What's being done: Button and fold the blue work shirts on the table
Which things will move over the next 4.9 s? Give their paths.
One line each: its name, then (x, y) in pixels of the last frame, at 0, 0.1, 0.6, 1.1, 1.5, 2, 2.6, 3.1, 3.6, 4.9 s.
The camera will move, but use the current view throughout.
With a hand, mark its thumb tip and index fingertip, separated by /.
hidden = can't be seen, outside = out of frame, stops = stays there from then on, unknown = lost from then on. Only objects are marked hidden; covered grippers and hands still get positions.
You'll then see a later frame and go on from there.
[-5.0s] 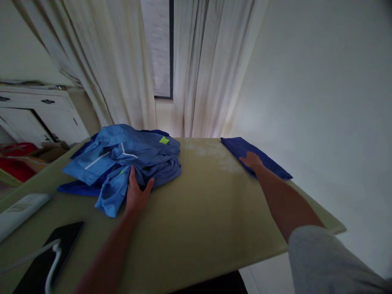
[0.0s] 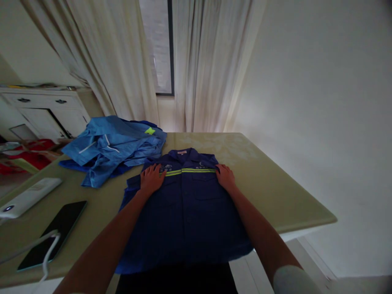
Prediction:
left hand: (164, 170)/(160, 164) (156, 167)/(157, 163) (154, 167)/(156, 161) (168, 174)/(165, 166) (168, 173)/(165, 167) (168, 174)/(165, 167) (166, 175)/(164, 167) (134, 169)/(123, 171) (145, 171)/(145, 169) (144, 182)/(133, 176)
right hand: (216, 170)/(214, 166) (223, 169)/(220, 165) (235, 164)/(239, 157) (226, 161)/(226, 162) (218, 169)/(221, 162) (226, 162)/(231, 162) (207, 174)/(209, 165) unknown

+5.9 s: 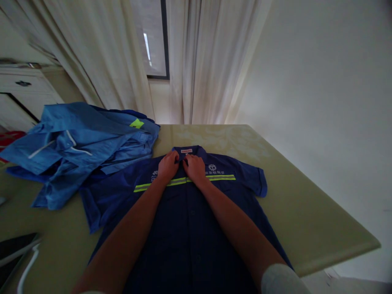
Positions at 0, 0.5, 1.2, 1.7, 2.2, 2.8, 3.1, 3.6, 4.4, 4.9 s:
left hand: (176, 163)/(178, 161) (178, 159)/(182, 155) (183, 162)/(187, 158) (190, 165)/(193, 163) (192, 165)/(191, 166) (179, 160)/(181, 156) (179, 157)/(174, 150) (180, 159)/(178, 155) (180, 157)/(178, 158) (180, 156)/(175, 158)
right hand: (184, 161)/(185, 161) (195, 153)/(192, 152) (201, 154)/(203, 148) (203, 150)/(205, 145) (201, 154)/(201, 150) (201, 155)/(201, 152) (196, 154)/(199, 147) (202, 153)/(197, 149) (197, 153)/(199, 154) (199, 150)/(201, 152)

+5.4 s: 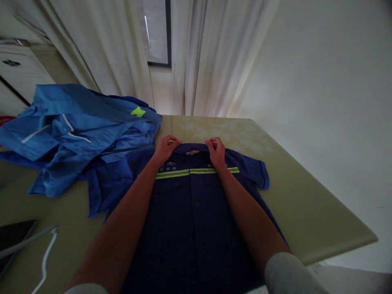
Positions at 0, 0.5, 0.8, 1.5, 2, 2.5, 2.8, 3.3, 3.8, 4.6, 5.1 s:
navy short-sleeved work shirt: (192, 212) (192, 212) (191, 212) (192, 212) (192, 211) (191, 210) (191, 211) (190, 211) (189, 208) (193, 209) (193, 199)
left hand: (184, 141)/(177, 143) (184, 145)/(177, 148) (179, 143)/(175, 143) (177, 141)/(179, 139) (176, 137)/(176, 133) (176, 148)/(181, 144) (179, 153)/(186, 151) (177, 149)/(178, 143) (183, 150)/(186, 145) (195, 177)/(190, 163) (129, 157)/(122, 155)
right hand: (206, 140)/(208, 143) (202, 143)/(212, 151) (205, 141)/(212, 149) (206, 144)/(207, 145) (210, 137)/(209, 138) (204, 146)/(205, 145) (197, 151)/(196, 150) (194, 152)/(196, 151) (197, 148)/(199, 145) (195, 177)/(195, 164) unknown

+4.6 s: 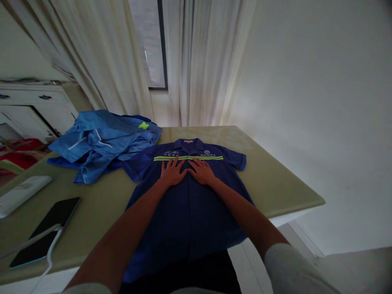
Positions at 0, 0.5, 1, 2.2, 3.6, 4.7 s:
navy short-sleeved work shirt: (188, 194) (188, 190) (188, 189) (185, 186) stops
left hand: (188, 169)/(184, 160) (138, 157)/(132, 157) (138, 160)/(135, 160) (183, 164)/(184, 161) (182, 164)/(189, 157) (185, 165)/(188, 152)

